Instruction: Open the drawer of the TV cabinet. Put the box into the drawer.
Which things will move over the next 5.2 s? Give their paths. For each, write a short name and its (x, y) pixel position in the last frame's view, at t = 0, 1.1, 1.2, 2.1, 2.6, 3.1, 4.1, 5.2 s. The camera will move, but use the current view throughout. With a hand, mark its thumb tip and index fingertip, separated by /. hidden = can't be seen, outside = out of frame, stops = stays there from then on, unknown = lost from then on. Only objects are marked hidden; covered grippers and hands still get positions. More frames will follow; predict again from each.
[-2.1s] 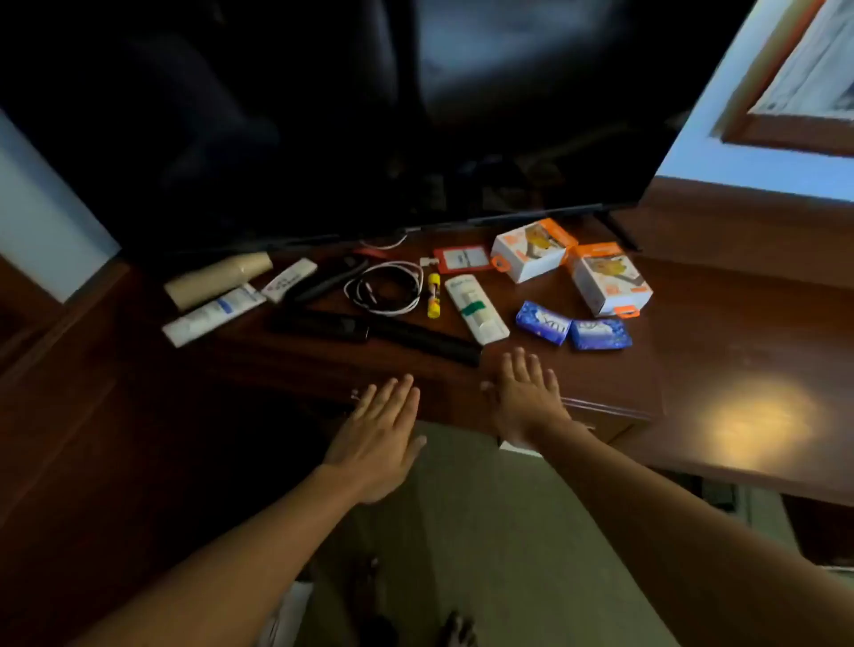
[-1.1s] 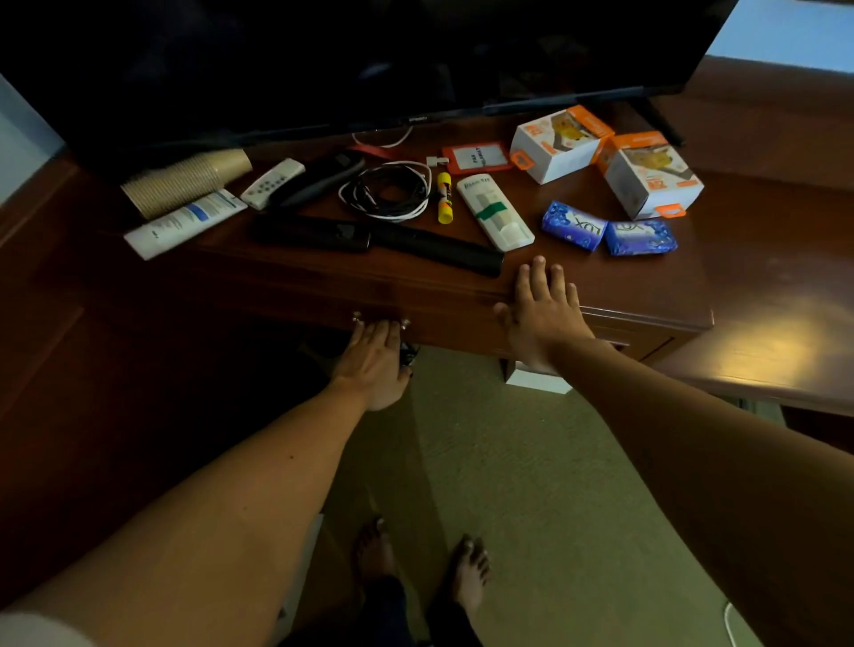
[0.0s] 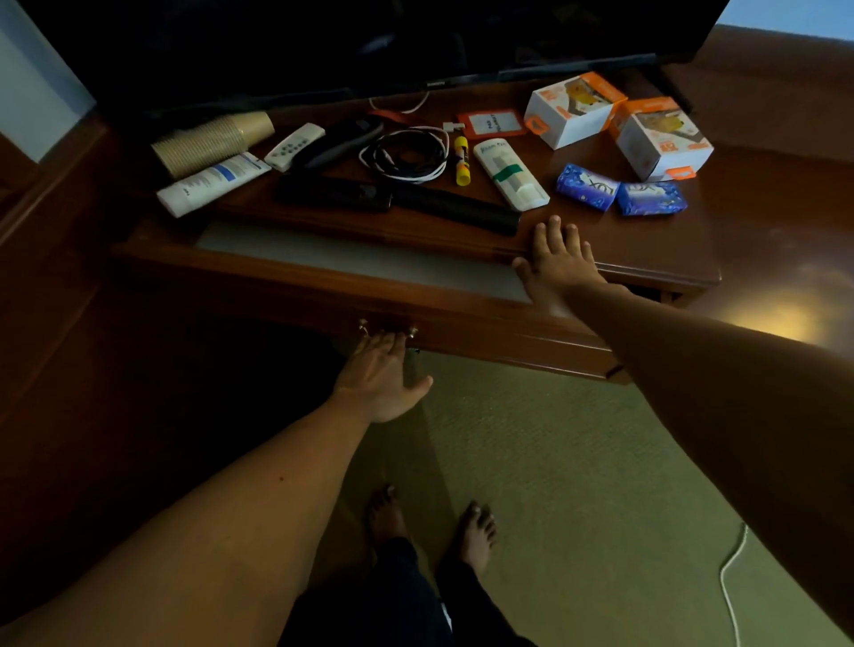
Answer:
wooden drawer with white bottom: (387, 291) (389, 311) (390, 313) (375, 325) (370, 328) (371, 329) (461, 374) (461, 374)
left hand: (433, 375)/(400, 327) (427, 441)/(387, 386) (426, 446)/(386, 391) (420, 490)/(379, 426) (416, 507)/(376, 441) (415, 513)/(374, 447) (418, 514)/(404, 473) (608, 124)/(602, 90)
right hand: (516, 257)/(542, 222) (516, 270)/(541, 233) (516, 270)/(542, 233) (515, 271)/(540, 236) (515, 271)/(541, 237) (514, 274)/(540, 241) (498, 280)/(508, 262) (668, 157)/(675, 142)

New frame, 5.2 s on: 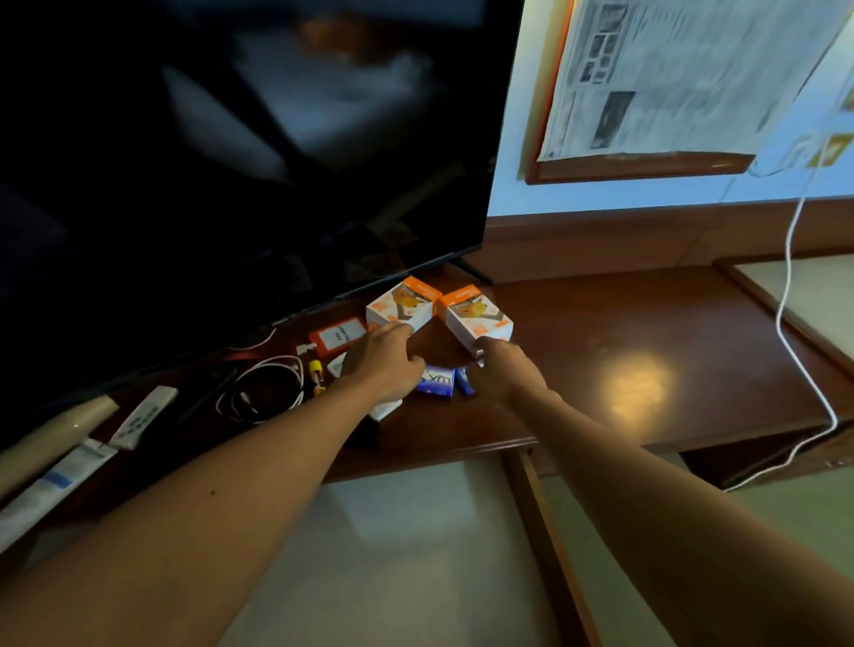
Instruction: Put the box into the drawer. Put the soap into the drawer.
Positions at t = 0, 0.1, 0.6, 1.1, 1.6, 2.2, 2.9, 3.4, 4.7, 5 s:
orange and white charger box: (403, 306) (403, 306) (407, 303) (417, 316) (418, 325) (417, 310) (405, 500) (416, 602) (470, 611) (470, 611)
orange and white charger box: (475, 317) (475, 317) (473, 311) (482, 316) (475, 310) (482, 304) (485, 483) (497, 595) (530, 597) (530, 597)
left hand: (419, 355)/(409, 324) (427, 335)/(413, 306) (411, 323)/(413, 296) (419, 308)/(408, 289) (420, 323)/(426, 302) (447, 307)/(407, 283) (446, 524)/(398, 467) (448, 619)/(416, 567) (460, 507)/(451, 480) (440, 402)/(445, 367)
right hand: (472, 366)/(476, 345) (472, 347)/(482, 326) (487, 339)/(483, 305) (474, 298)/(491, 288) (476, 311)/(459, 285) (462, 305)/(487, 282) (459, 511)/(493, 459) (466, 622)/(504, 561) (502, 496)/(487, 475) (471, 402)/(468, 363)

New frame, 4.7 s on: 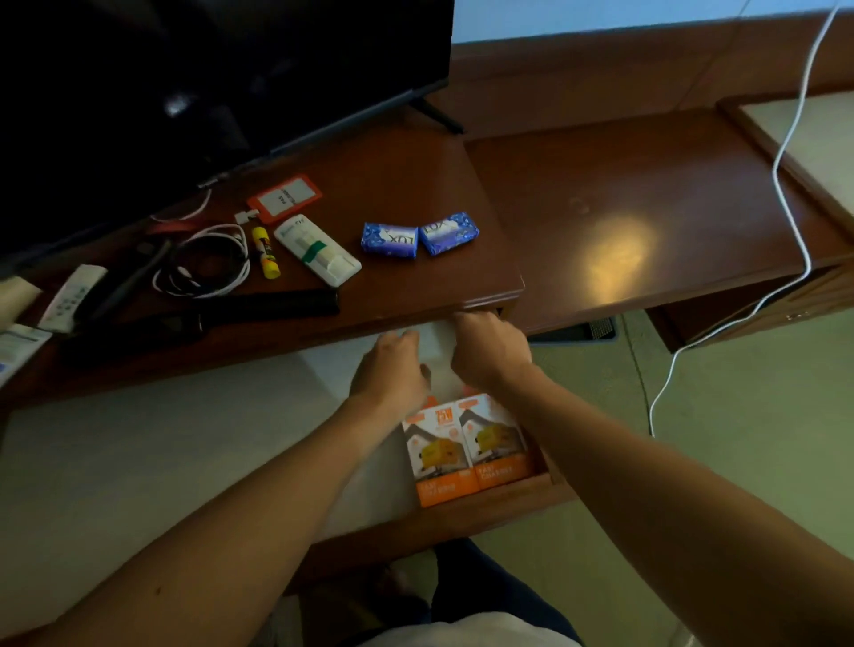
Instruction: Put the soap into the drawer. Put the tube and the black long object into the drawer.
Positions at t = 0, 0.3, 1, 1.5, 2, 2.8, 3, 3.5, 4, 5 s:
blue Lux soap bar: (390, 240) (392, 240) (407, 277) (417, 369) (409, 369) (426, 378) (426, 378) (419, 380) stops
blue Lux soap bar: (450, 233) (445, 235) (465, 273) (455, 362) (451, 363) (464, 369) stops
white packaged tube with green band: (318, 249) (318, 249) (318, 249) (318, 249) (318, 249) (318, 249) (318, 249) (318, 249) (311, 244) (352, 315)
long black bar-shaped object: (271, 306) (271, 306) (271, 306) (271, 306) (271, 306) (271, 306) (271, 306) (271, 306) (272, 304) (313, 363)
left hand: (424, 364)/(415, 340) (399, 261)/(403, 223) (409, 291)/(407, 246) (422, 382)/(418, 346) (409, 380)/(410, 353) (412, 378)/(411, 362) (414, 381)/(413, 364) (346, 325)/(348, 316) (285, 275)/(252, 311) (335, 351)/(301, 357)
right hand: (466, 350)/(452, 332) (434, 261)/(431, 218) (458, 295)/(450, 251) (455, 376)/(440, 346) (451, 375)/(438, 358) (457, 366)/(456, 359) (457, 369)/(455, 359) (367, 304)/(374, 303) (309, 255)/(318, 224) (334, 337)/(363, 294)

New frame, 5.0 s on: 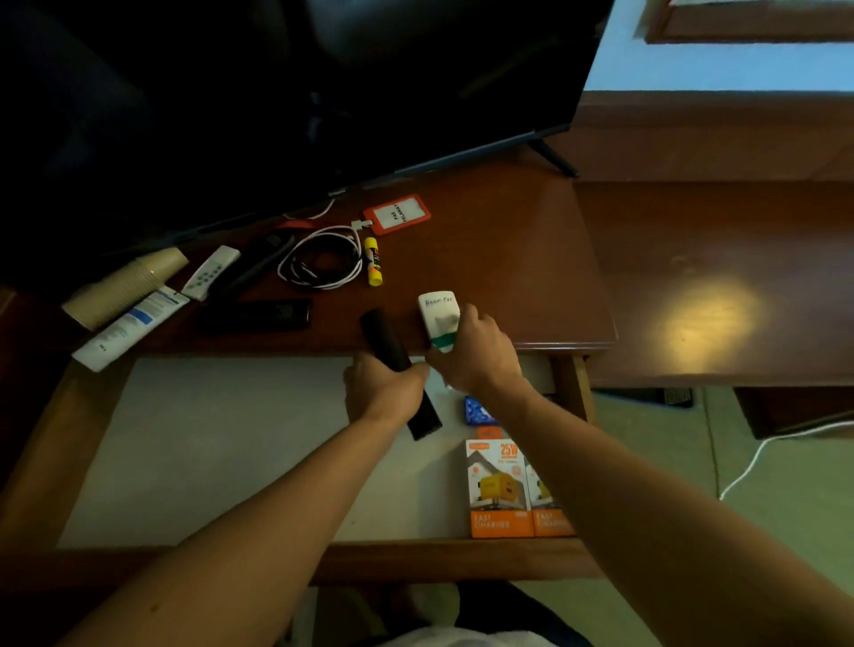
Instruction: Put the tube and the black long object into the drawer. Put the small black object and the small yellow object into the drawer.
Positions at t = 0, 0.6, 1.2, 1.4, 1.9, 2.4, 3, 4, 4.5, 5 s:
white packaged tube with green band: (444, 336) (420, 456) (428, 481) (432, 483) (442, 492) (443, 491) (431, 493) stops
long black bar-shaped object: (400, 374) (384, 462) (378, 469) (379, 470) (405, 474) (413, 475) (406, 482) stops
short black rectangular object: (256, 315) (256, 315) (256, 315) (256, 315) (256, 315) (256, 315) (256, 315) (259, 316) (335, 426) (350, 472)
yellow glue stick: (372, 261) (372, 261) (372, 261) (372, 261) (372, 261) (372, 261) (372, 261) (376, 267) (396, 425) hidden
left hand: (422, 367)/(389, 365) (403, 466)/(375, 446) (394, 471)/(371, 450) (396, 479)/(370, 450) (422, 487)/(398, 455) (424, 497)/(405, 451) (364, 404)/(361, 385) (265, 329)/(275, 294) (349, 433)/(343, 398) (367, 460)/(341, 444)
right hand: (425, 354)/(457, 318) (398, 471)/(428, 426) (409, 456)/(418, 417) (410, 461)/(420, 426) (435, 463)/(441, 439) (443, 455)/(442, 438) (390, 376)/(392, 381) (367, 275)/(381, 260) (383, 442)/(400, 392) (385, 483)/(391, 442)

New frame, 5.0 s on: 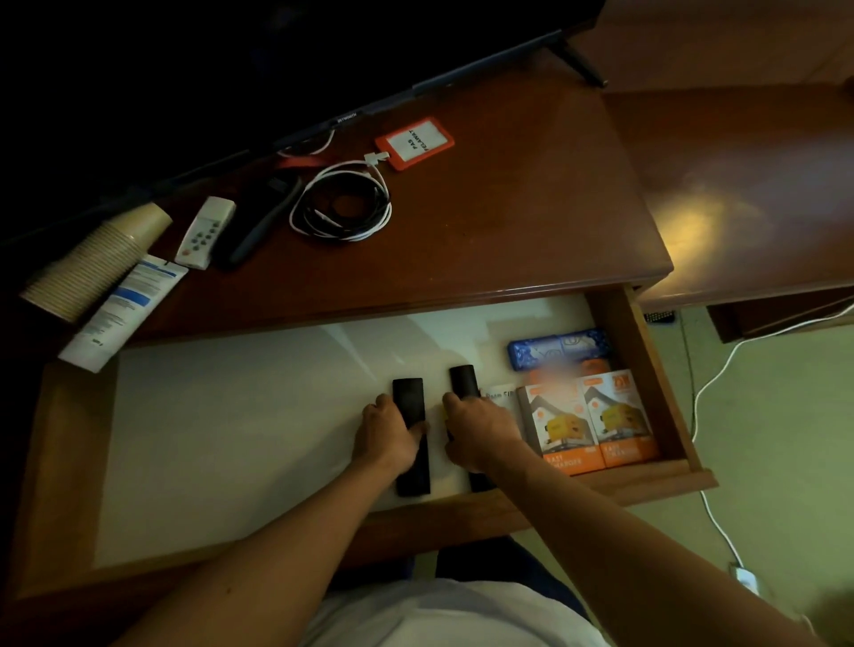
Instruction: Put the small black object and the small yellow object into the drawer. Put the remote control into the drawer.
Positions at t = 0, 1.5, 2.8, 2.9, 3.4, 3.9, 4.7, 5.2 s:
short black rectangular object: (411, 436) (434, 438) (425, 448) stops
yellow glue stick: hidden (462, 462) (437, 464) stops
small white remote control: (205, 232) (205, 232) (205, 232) (207, 230) (211, 227) (209, 228) (234, 292) (320, 416)
curved black remote control: (260, 217) (260, 217) (260, 217) (261, 213) (260, 214) (259, 220) (295, 309) (390, 431)
left hand: (426, 421)/(392, 408) (434, 439)/(416, 427) (199, 261)/(193, 242) (199, 248)/(189, 226) (218, 256)/(203, 232) (203, 249)/(198, 227) (255, 317)/(230, 279) (332, 436)/(321, 409)
right hand: (451, 441)/(447, 399) (461, 445)/(456, 424) (262, 277)/(233, 220) (258, 268)/(220, 202) (239, 252)/(224, 209) (226, 230)/(240, 193) (273, 329)/(301, 275) (369, 451)/(400, 388)

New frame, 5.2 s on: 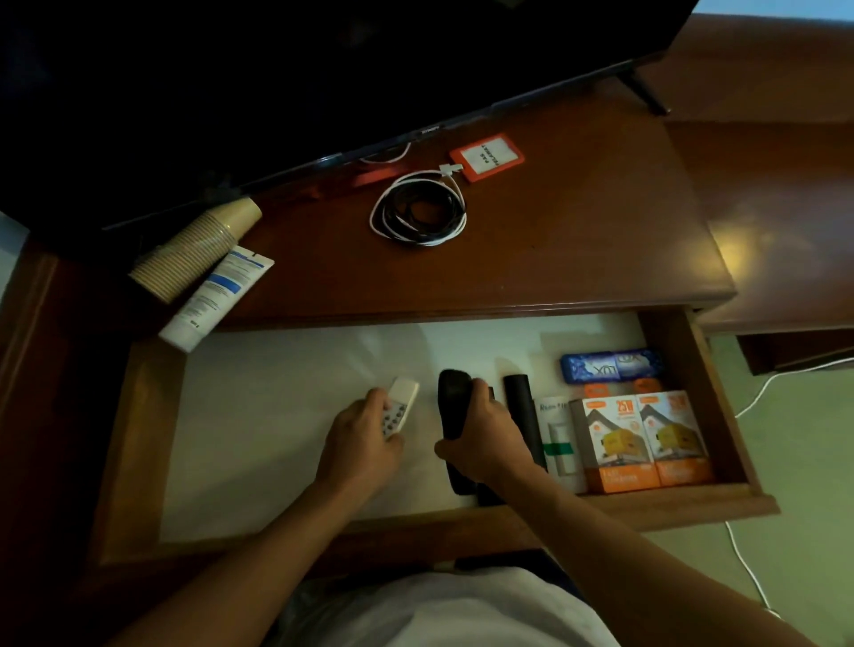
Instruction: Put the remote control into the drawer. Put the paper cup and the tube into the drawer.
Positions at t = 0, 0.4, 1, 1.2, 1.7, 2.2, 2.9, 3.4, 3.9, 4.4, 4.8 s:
small white remote control: (394, 411) (404, 432) (416, 448) (427, 461) (432, 473) (431, 474) (416, 485) stops
curved black remote control: (458, 431) (452, 447) (453, 449) (455, 450) (455, 451) (456, 452) (445, 470) stops
stack of brown paper cups: (195, 248) (195, 248) (195, 248) (195, 248) (195, 248) (195, 248) (195, 248) (194, 249) (199, 252) (239, 267) (315, 348)
white tube with blue label: (216, 297) (216, 297) (216, 297) (216, 297) (216, 297) (216, 297) (216, 297) (220, 292) (233, 291) (316, 302) (377, 367)
left hand: (399, 432)/(390, 405) (412, 453)/(403, 406) (417, 442)/(413, 400) (424, 450)/(420, 415) (427, 462)/(427, 440) (426, 461)/(429, 438) (244, 326)/(240, 306) (174, 260)/(153, 236) (200, 273)/(165, 230) (256, 281)/(215, 254) (325, 365)/(289, 329)
right hand: (435, 449)/(464, 391) (433, 466)/(461, 387) (435, 435)/(449, 389) (438, 428)/(454, 389) (449, 433)/(447, 385) (449, 432)/(446, 382) (298, 332)/(287, 307) (188, 299)/(249, 280) (193, 298)/(257, 268) (308, 306)/(311, 266) (378, 384)/(369, 344)

